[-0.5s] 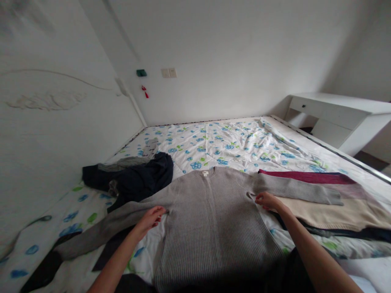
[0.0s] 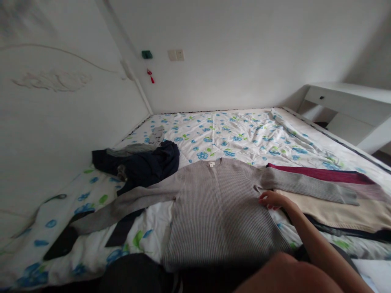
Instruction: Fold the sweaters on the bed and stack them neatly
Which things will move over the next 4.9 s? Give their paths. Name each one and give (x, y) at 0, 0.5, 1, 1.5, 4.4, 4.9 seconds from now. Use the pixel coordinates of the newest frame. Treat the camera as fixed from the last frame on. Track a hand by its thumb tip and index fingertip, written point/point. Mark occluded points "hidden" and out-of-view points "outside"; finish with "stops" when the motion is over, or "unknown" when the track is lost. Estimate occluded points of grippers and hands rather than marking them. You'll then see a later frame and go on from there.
gray ribbed sweater: (220, 211) (219, 208) (218, 207) (216, 206) (216, 212) (212, 217)

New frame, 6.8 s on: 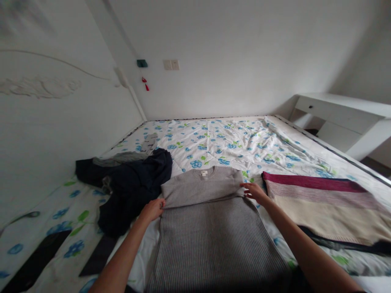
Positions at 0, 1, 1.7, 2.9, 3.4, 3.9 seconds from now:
gray ribbed sweater: (210, 224) (210, 224) (209, 220) (213, 216) stops
left hand: (159, 212)/(164, 210) (168, 202)/(162, 205) (179, 186)/(176, 184) (173, 241)/(167, 236) unknown
right hand: (242, 188)/(240, 188) (245, 196)/(245, 193) (234, 181)/(234, 175) (255, 230)/(260, 224) (274, 246)/(277, 239) (270, 241)/(273, 235)

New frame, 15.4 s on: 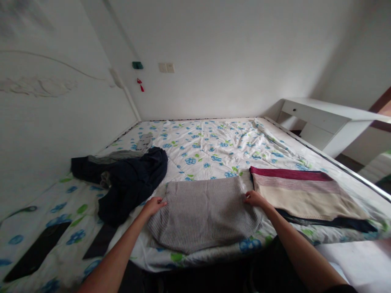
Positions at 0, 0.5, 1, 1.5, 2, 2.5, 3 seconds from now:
right hand: (245, 201)/(246, 201) (243, 196)/(241, 194) (236, 234)/(241, 232) (228, 201)/(225, 193) (216, 193)/(216, 183) (221, 189)/(222, 180) (227, 198)/(227, 187)

